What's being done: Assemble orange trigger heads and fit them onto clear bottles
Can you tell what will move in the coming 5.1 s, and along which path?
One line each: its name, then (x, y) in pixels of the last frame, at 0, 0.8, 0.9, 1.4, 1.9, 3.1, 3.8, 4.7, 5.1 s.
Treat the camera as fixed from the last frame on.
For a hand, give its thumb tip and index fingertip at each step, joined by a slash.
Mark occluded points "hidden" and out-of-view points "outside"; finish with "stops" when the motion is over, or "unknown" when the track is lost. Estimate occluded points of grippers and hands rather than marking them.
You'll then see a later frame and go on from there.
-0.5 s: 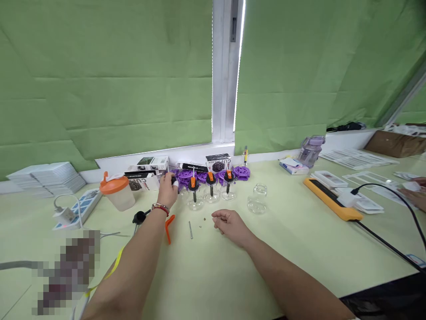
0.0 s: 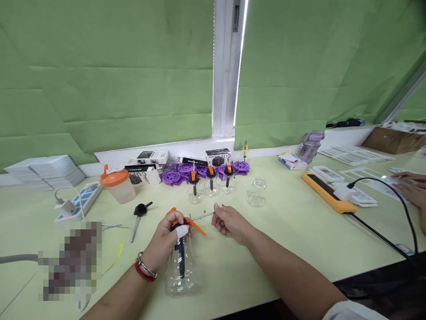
clear bottle: (181, 271) (177, 271) (177, 271) (176, 270) (173, 267) (186, 236) (199, 239) (200, 236) (200, 235)
black pump cap with metal spout: (180, 228) (177, 230) (177, 230) (176, 229) (174, 229) (162, 219) (174, 236) stops
orange trigger lever: (196, 227) (192, 230) (192, 230) (190, 229) (188, 227) (170, 207) (178, 215) stops
black L-shaped pump tube: (182, 263) (178, 265) (178, 266) (176, 264) (174, 263) (184, 233) (197, 236) stops
left hand: (188, 226)/(180, 224) (185, 227)/(178, 227) (185, 227)/(178, 227) (184, 226)/(178, 226) (180, 224)/(175, 225) (165, 217)/(165, 204) (173, 216)/(177, 231) stops
right hand: (213, 203)/(215, 222) (205, 215)/(209, 223) (205, 217)/(209, 222) (207, 213)/(210, 222) (205, 211)/(207, 220) (202, 217)/(197, 230) (202, 255)/(201, 226) (204, 234)/(204, 215) (203, 248)/(203, 216)

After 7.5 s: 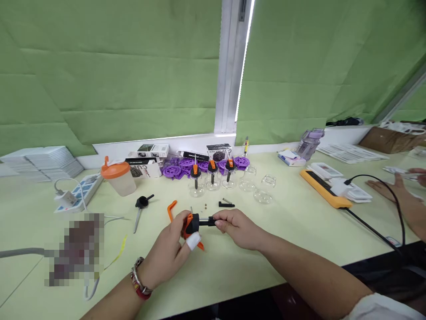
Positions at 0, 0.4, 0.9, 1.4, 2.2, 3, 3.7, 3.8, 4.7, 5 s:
left hand: (195, 236)/(193, 214) (199, 231)/(201, 229) (198, 230)/(198, 232) (199, 231)/(196, 240) stops
right hand: (215, 222)/(216, 231) (212, 222)/(218, 230) (215, 224)/(210, 215) (210, 225)/(205, 218) stops

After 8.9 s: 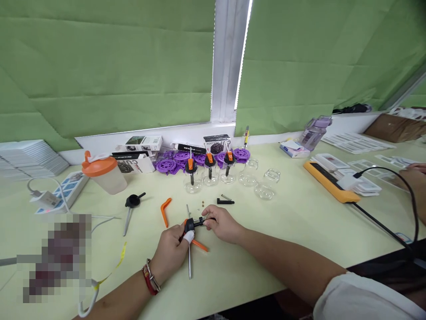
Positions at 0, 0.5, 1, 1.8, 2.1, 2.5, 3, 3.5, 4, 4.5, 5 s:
black pump cap with metal spout: (189, 226) (183, 229) (183, 231) (179, 233) (178, 233) (179, 232) (179, 232) (180, 232) (177, 227) (172, 226) (176, 238)
orange trigger lever: (199, 244) (190, 250) (186, 256) (182, 258) (182, 258) (183, 257) (184, 258) (184, 257) (176, 251) (166, 251) (162, 259)
black L-shaped pump tube: (208, 220) (208, 224) (206, 227) (204, 228) (204, 228) (204, 228) (209, 226) (204, 227) (205, 228) stops
left hand: (193, 231)/(187, 243) (188, 234)/(184, 242) (187, 238)/(183, 231) (183, 240)/(178, 236) (183, 240)/(178, 236) (183, 240)/(178, 236) (185, 240)/(179, 236) (185, 240)/(180, 236) (182, 238)/(177, 229) (174, 235)/(178, 232) (175, 243)/(182, 240)
right hand: (206, 223)/(203, 218) (207, 226)/(204, 225) (203, 230)/(202, 228) (183, 212)/(182, 210) (182, 213)/(183, 209) (179, 214)/(183, 209) (197, 217)/(198, 216) (193, 224)/(193, 225) (183, 225)/(186, 226) (174, 221)/(170, 223) (164, 228)/(172, 226)

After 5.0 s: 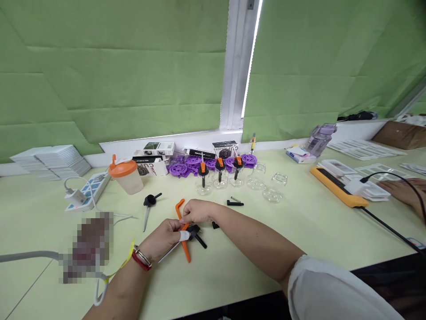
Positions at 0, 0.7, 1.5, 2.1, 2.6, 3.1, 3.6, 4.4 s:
black pump cap with metal spout: (193, 232) (190, 226) (193, 241) (178, 215) (201, 192) (204, 199) (138, 187) (140, 201)
orange trigger lever: (185, 247) (183, 240) (177, 257) (172, 221) (169, 214) (175, 209) stops
small metal piston rod: hidden (194, 217) (201, 213) stops
left hand: (194, 236)/(198, 234) (189, 226)/(193, 228) (196, 252)/(199, 249) (184, 220)/(185, 214) (172, 211)/(172, 209) (175, 207)/(174, 201) (143, 203)/(144, 197) (142, 216)/(141, 206)
right hand: (180, 224)/(187, 223) (199, 233)/(189, 221) (193, 205)/(194, 208) (186, 218)/(193, 228) (208, 199)/(208, 204) (210, 204)/(210, 210) (217, 203)/(217, 212) (227, 228)/(223, 224)

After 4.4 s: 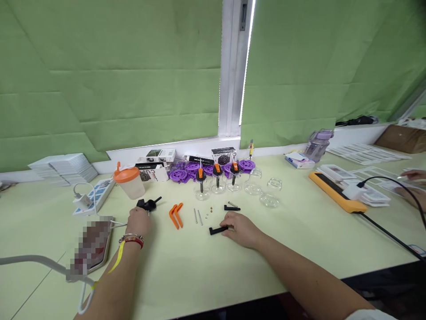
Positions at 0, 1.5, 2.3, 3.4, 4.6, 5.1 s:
black L-shaped pump tube: (218, 230) (223, 223) (233, 218) (233, 218) (228, 216) (229, 211)
left hand: (143, 219)/(143, 210) (207, 229)/(212, 232) (204, 229)/(210, 231) (207, 229)/(209, 225) stops
right hand: (224, 232)/(220, 228) (228, 223)/(225, 224) (213, 231)/(210, 228) (227, 199)/(224, 194) (228, 228)/(221, 197) (228, 218)/(222, 204)

